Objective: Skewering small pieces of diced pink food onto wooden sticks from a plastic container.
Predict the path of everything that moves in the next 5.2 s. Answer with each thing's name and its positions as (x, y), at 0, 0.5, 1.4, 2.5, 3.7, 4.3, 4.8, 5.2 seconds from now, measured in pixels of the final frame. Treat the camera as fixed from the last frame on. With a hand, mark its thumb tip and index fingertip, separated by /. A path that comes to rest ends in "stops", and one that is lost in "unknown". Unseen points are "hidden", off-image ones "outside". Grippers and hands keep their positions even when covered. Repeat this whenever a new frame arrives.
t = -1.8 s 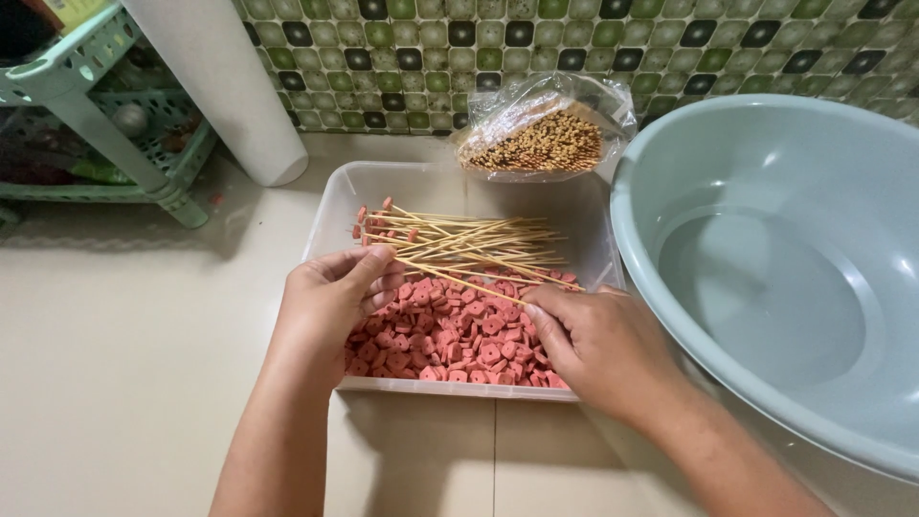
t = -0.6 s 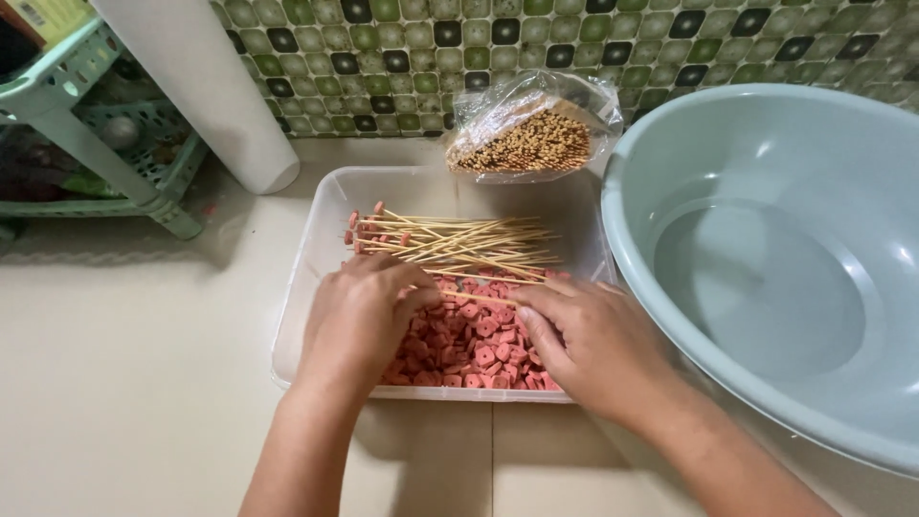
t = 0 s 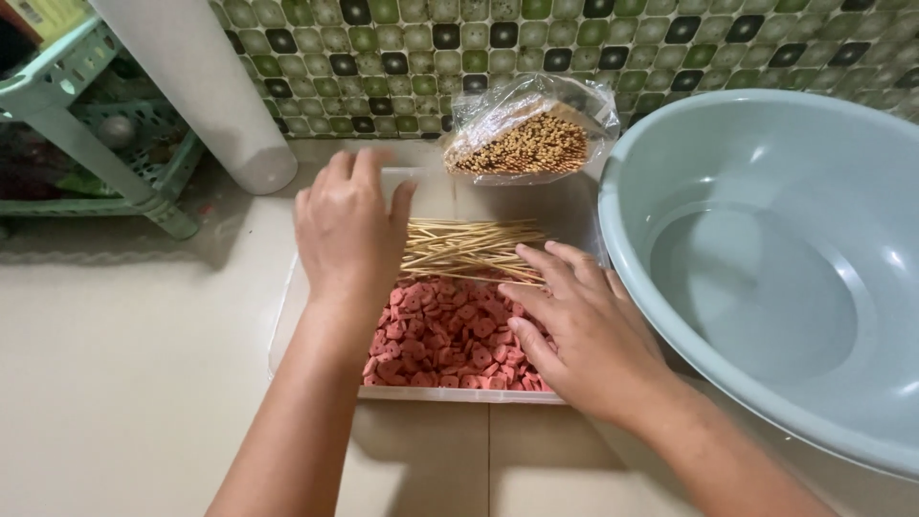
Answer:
left hand: (408, 180)/(376, 165) (488, 166)/(475, 162) (463, 166)/(463, 169) (638, 229)/(620, 202) (380, 259)/(380, 289) (413, 336)/(375, 324) (372, 345)/(377, 322) (364, 345)/(389, 313)
right hand: (515, 323)/(503, 286) (517, 322)/(519, 300) (520, 316)/(519, 305) (533, 323)/(523, 271) (523, 320)/(504, 308) (526, 315)/(511, 315) stops

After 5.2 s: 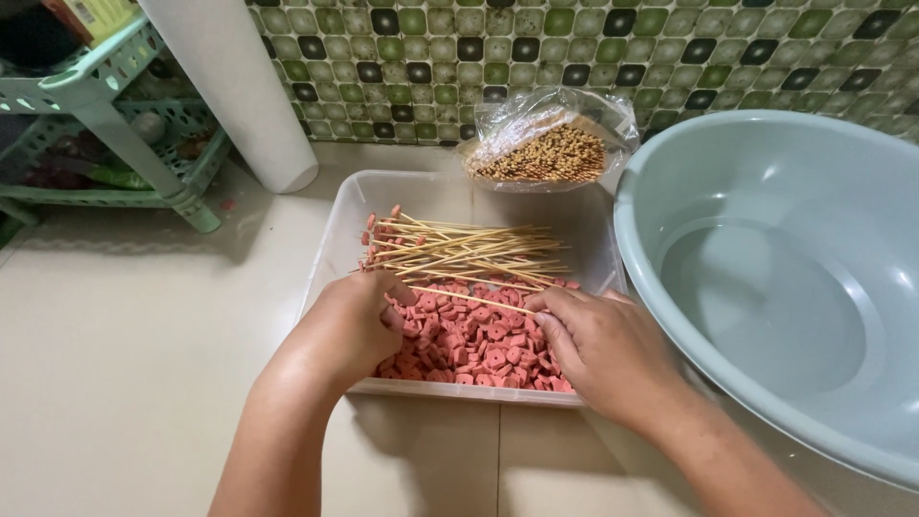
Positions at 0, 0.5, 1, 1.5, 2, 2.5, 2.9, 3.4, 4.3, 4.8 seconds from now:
wooden skewer: (472, 299) (472, 292) (478, 296) (477, 284) (471, 285) (472, 288) (475, 285) (472, 274) hidden hidden
left hand: (384, 339)/(408, 310) (400, 289)/(394, 251) (408, 257)/(393, 239) (398, 261)/(387, 246) (397, 261)/(384, 247) (403, 272)/(410, 260) (419, 276)/(421, 250) (383, 258)/(401, 269) (487, 163)/(482, 171) (486, 170)/(488, 171)
right hand: (544, 313)/(528, 313) (543, 309)/(527, 309) (544, 312)/(527, 311) (553, 308)/(527, 304) (549, 308)/(525, 303) (551, 317)/(528, 300) (549, 317)/(529, 299) (537, 312)/(527, 267) (540, 315)/(539, 296) (540, 315)/(540, 299)

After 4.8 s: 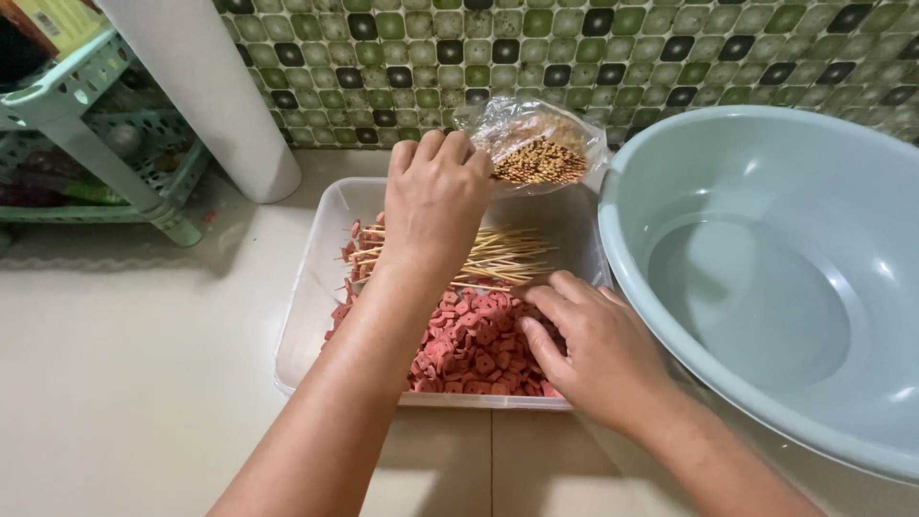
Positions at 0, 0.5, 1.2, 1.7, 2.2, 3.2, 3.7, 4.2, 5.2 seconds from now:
wooden skewer: hidden hidden hidden (570, 328) (475, 273) (461, 298) (458, 300) (450, 293) (454, 290)
pink food slice: hidden hidden hidden hidden hidden hidden (451, 360) (400, 289) (384, 266)
left hand: (468, 177)/(470, 178) (480, 171)/(471, 183) (528, 212)/(552, 202) (772, 485)/(793, 464) (394, 244)/(407, 236) (415, 376)/(401, 391) (442, 367)/(431, 376) (397, 287)/(403, 294) (380, 275)/(368, 252)
right hand: (527, 322)/(527, 306) (526, 323)/(529, 313) (522, 319)/(532, 259) (525, 313)/(533, 234) (534, 312)/(518, 310) (538, 328)/(520, 311) (539, 328)/(519, 311) (543, 333)/(506, 304) (543, 328)/(508, 298)

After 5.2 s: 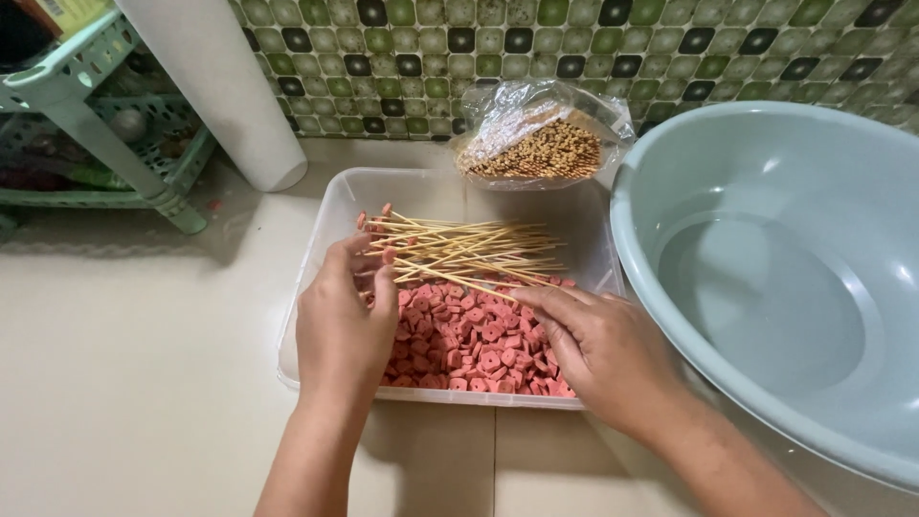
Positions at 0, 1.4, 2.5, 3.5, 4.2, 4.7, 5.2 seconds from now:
left hand: (383, 265)/(372, 241) (471, 168)/(460, 150) (556, 222)/(573, 213) (530, 255)/(538, 247) (377, 256)/(390, 261) (426, 339)/(410, 316) (381, 340)/(389, 349)
right hand: (548, 323)/(513, 291) (541, 319)/(534, 286) (538, 318)/(545, 262) (548, 313)/(526, 285) (545, 318)/(524, 290) stops

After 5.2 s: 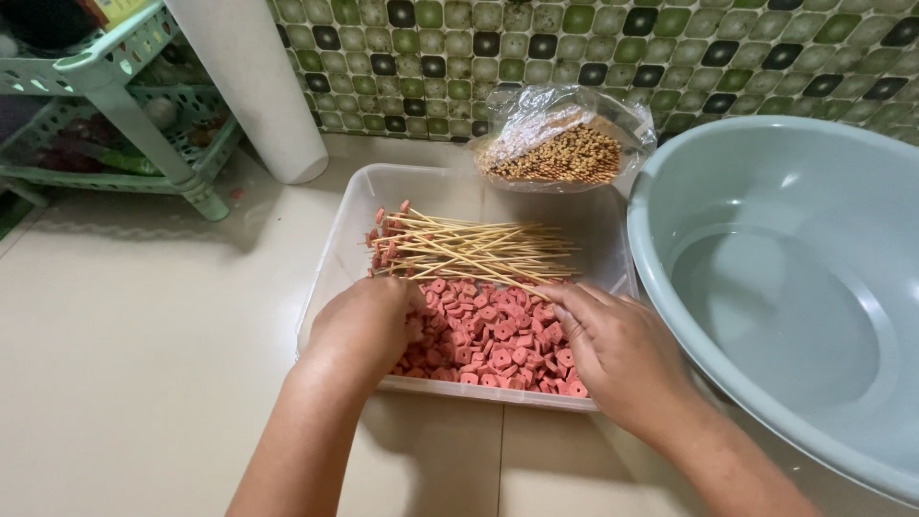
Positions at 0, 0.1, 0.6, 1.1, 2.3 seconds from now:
wooden skewer: (495, 274) (496, 273) (494, 274) (492, 274) (477, 282)
left hand: (395, 330)/(403, 339) (390, 327)/(403, 336) (374, 319)/(410, 304) (383, 320)/(432, 304) (424, 274)/(420, 256)

